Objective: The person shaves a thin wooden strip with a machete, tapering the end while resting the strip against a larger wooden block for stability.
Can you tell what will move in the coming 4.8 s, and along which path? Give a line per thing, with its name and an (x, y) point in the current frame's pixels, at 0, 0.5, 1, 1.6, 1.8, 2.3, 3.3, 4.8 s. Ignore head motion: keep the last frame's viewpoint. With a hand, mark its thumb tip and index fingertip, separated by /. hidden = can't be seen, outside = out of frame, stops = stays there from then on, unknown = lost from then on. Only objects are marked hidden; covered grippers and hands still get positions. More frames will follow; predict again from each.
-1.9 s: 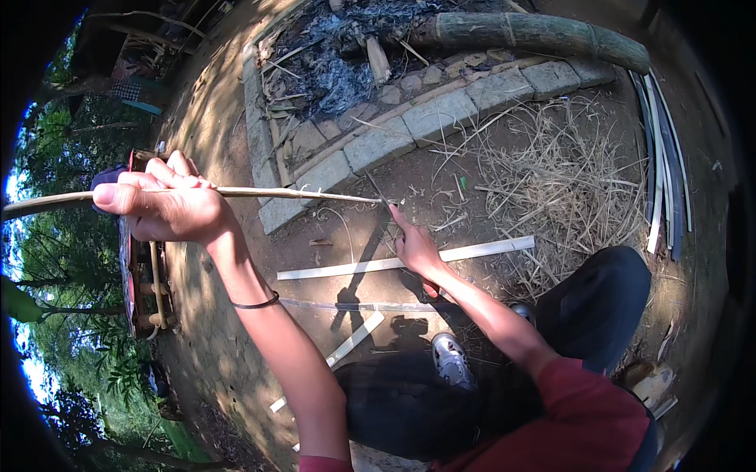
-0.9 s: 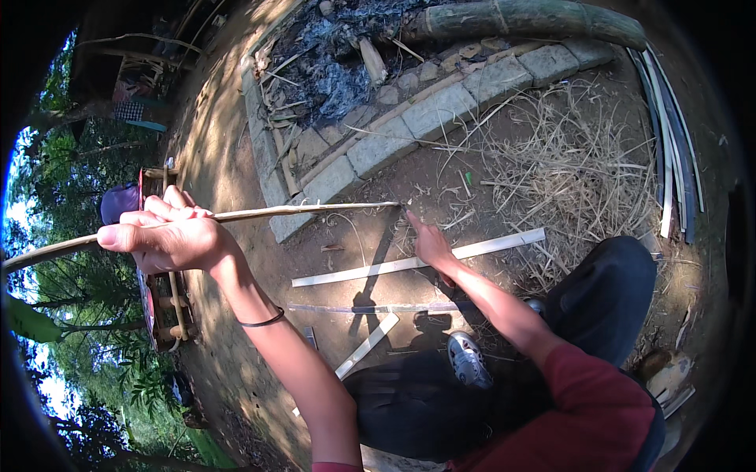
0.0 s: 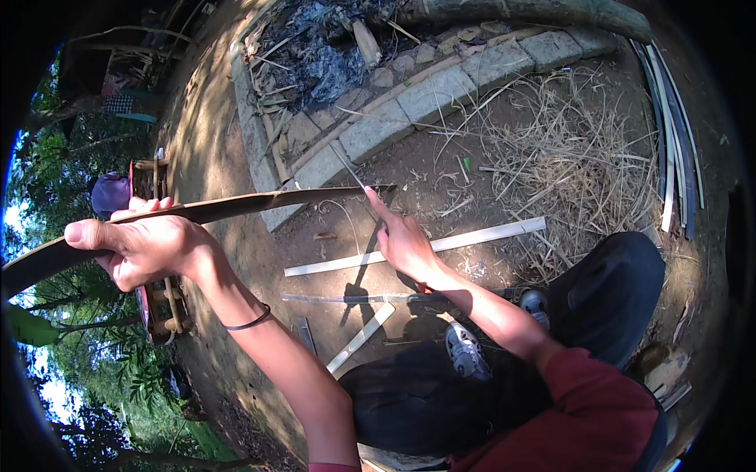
long bamboo strip: (222, 208) (224, 204) (218, 210) (215, 210) (213, 216) (183, 221) (191, 265) (175, 297)
machete with reddish handle: (371, 196) (381, 192) (395, 194) (411, 214) (413, 215) (393, 190) (306, 236) (341, 226)
left hand: (70, 225)/(120, 212) (68, 220)/(121, 201) (68, 238)/(123, 221) (73, 220)/(125, 206) (76, 223)/(133, 199) (90, 232)/(140, 219) (148, 243)/(159, 235) (115, 322)/(168, 304)
right hand: (389, 230)/(377, 188) (395, 225)/(386, 184) (407, 227)/(397, 193) (422, 242)/(414, 207) (424, 242)/(415, 208) (404, 212)/(396, 170) (355, 277)/(319, 220) (374, 263)/(344, 210)

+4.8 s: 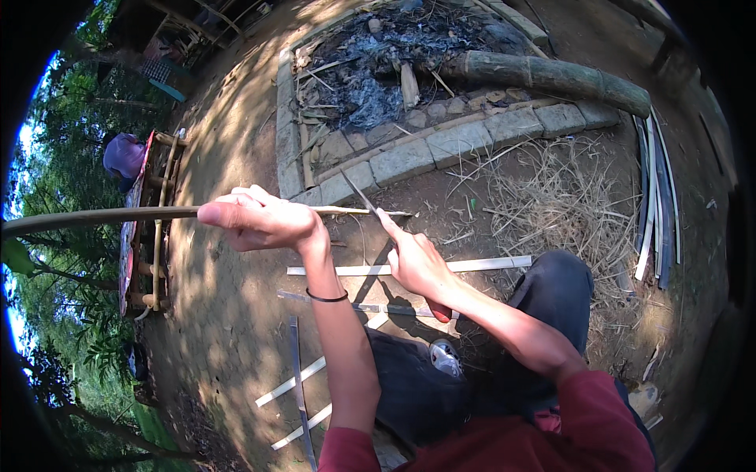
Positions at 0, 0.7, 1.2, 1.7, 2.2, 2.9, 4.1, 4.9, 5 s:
long bamboo strip: (266, 211) (275, 203) (271, 201) (283, 193) (270, 186) (307, 169) (308, 233) (318, 241) (318, 242)
machete with reddish handle: (380, 217) (369, 214) (376, 210) (418, 197) (426, 186) (385, 174) (379, 223) (366, 221) (375, 220)
left hand: (197, 210)/(247, 219) (210, 198)/(265, 210) (219, 203)/(275, 206) (248, 159)/(289, 166) (259, 156)/(293, 160) (274, 135)/(298, 136) (226, 185)/(261, 198) (217, 209)/(258, 229) (213, 212)/(255, 233)
right hand: (399, 252)/(386, 205) (394, 246)/(375, 194) (400, 252)/(385, 206) (420, 223)/(419, 214) (425, 214)/(421, 209) (371, 222)/(377, 205) (400, 254)/(386, 205) (396, 267)/(383, 217) (399, 263)/(386, 215)

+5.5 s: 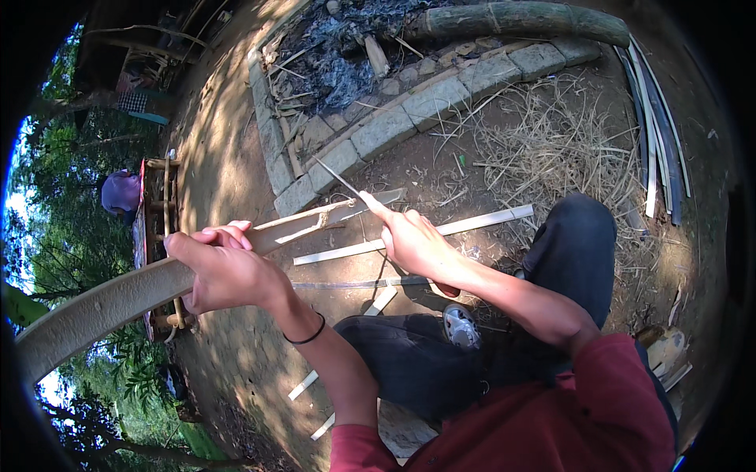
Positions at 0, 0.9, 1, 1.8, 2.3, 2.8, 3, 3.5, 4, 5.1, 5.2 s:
machete with reddish handle: (366, 202) (343, 199) (333, 208) (346, 204) (343, 205) (352, 204) (363, 201) (342, 208) (349, 204) (369, 207) (354, 207)
left hand: (174, 234)/(208, 245) (171, 231)/(210, 237) (170, 235)/(209, 244) (169, 233)/(207, 245) (171, 236)/(207, 247) (175, 234)/(209, 245) (171, 235)/(203, 241) (164, 237)/(195, 238) (171, 240)/(197, 231) (173, 238)/(201, 255) (172, 238)/(204, 265)
right hand: (390, 234)/(368, 191) (375, 235)/(352, 191) (374, 244)/(349, 198) (387, 243)/(362, 196) (375, 243)/(354, 199) (387, 245)/(360, 198) (390, 238)/(368, 194) (371, 244)/(353, 199) (375, 240)/(356, 196) (393, 239)/(370, 197) (389, 245)/(362, 202)

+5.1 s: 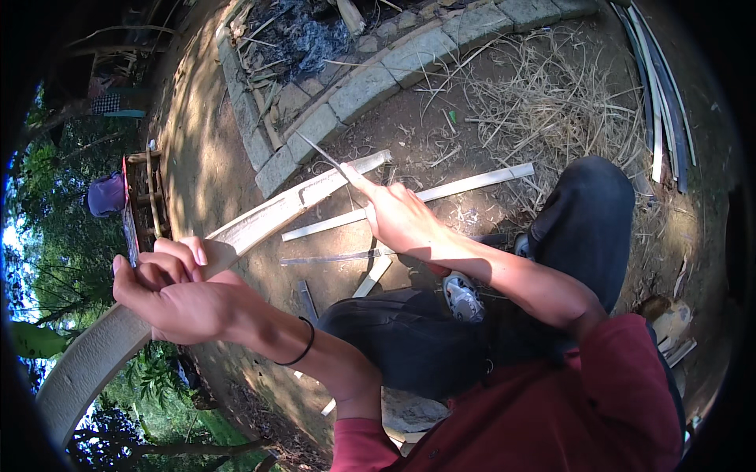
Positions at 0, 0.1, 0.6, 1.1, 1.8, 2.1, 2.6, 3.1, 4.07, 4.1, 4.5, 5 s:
long bamboo strip: (235, 238) (234, 240) (235, 240) (235, 237) (246, 234) (242, 227) (236, 229) (229, 237) (230, 241) (233, 243) (231, 239) (219, 238)
machete with reddish handle: (348, 178) (331, 180) (337, 177) (366, 168) (349, 169) (369, 160) (368, 162) (364, 167) (367, 165) (368, 169) (379, 168) (363, 169)
left hand: (119, 267)/(151, 278) (118, 267)/(157, 288) (118, 264)/(163, 305) (120, 264)/(161, 304) (120, 263)/(164, 310) (117, 258)/(158, 301) (119, 262)/(156, 287) (125, 270)/(154, 284) (123, 276)/(161, 307) (124, 277)/(161, 308) (121, 272)/(160, 304) (116, 272)/(147, 278)
right hand: (379, 212)/(349, 166) (376, 219)/(340, 173) (376, 210)/(350, 166) (386, 196)/(364, 158) (376, 199)/(355, 156) (387, 184)/(371, 148) (382, 186)/(368, 152) (382, 188)/(363, 157) (384, 188)/(371, 159) (386, 190)/(372, 160) (394, 188)/(383, 158) (378, 193)/(365, 162)

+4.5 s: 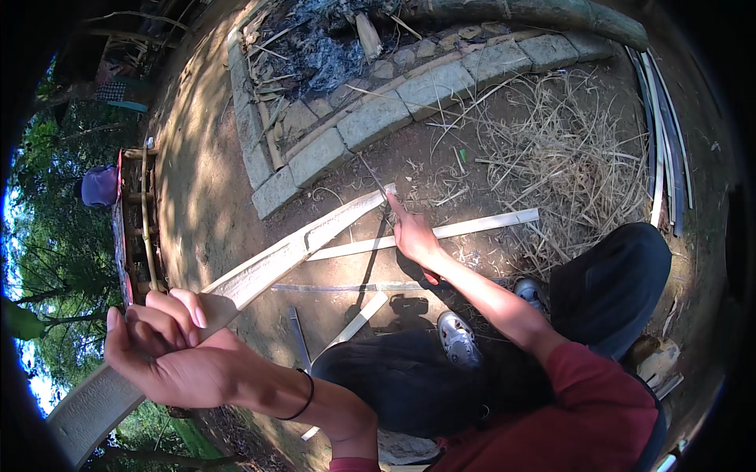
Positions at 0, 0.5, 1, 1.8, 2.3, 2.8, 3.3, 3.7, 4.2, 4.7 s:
long bamboo strip: (241, 286) (226, 281) (215, 302) (233, 294) (245, 292) (241, 285) (245, 286) (246, 283) (246, 279) (258, 275)
machete with reddish handle: (389, 199) (376, 201) (339, 224) (338, 231) (362, 224) (335, 233) (329, 233) (334, 228) (334, 223) (371, 213)
left hand: (106, 313)/(154, 355) (100, 305)/(137, 319) (114, 390)/(141, 331) (122, 413)/(144, 328) (119, 411)/(144, 331) (117, 404)/(140, 329) (119, 418)/(143, 338) (121, 422)/(141, 344) (114, 421)/(135, 329) (120, 441)/(136, 330)
right hand: (402, 222)/(394, 190) (388, 229)/(378, 194) (371, 269)/(359, 228) (366, 277)/(353, 247) (381, 266)/(369, 223) (363, 282)/(348, 240) (368, 283)/(361, 263) (370, 280)/(354, 242) (374, 278)/(370, 261) (389, 259)/(385, 224)

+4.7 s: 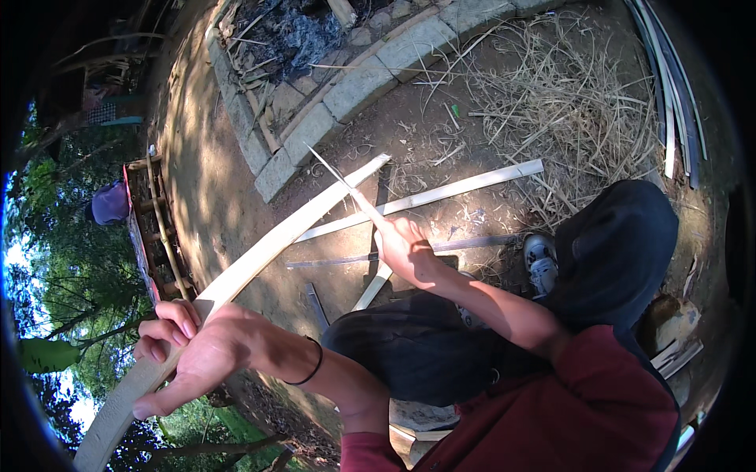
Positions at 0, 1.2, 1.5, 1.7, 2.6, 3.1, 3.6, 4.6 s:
long bamboo strip: (234, 278) (229, 286) (228, 286) (216, 282) (200, 182) (170, 165) (217, 157) (390, 52)
machete with reddish handle: (356, 192) (366, 195) (356, 196) (406, 192) (445, 155) (148, 78) (230, 26) (480, 31)
left hand: (138, 425)/(148, 341) (142, 417)/(151, 344) (140, 411)/(152, 342) (130, 389)/(149, 325) (217, 172)/(213, 164) (175, 166)/(182, 145) (230, 190)/(230, 166) (283, 205)/(291, 193)
right hand: (381, 235)/(370, 201) (384, 229)/(370, 195) (388, 230)/(376, 198) (416, 212)/(406, 182) (447, 170)/(438, 133) (176, 149)/(181, 127) (179, 97)/(218, 65) (398, 24)/(423, 40)

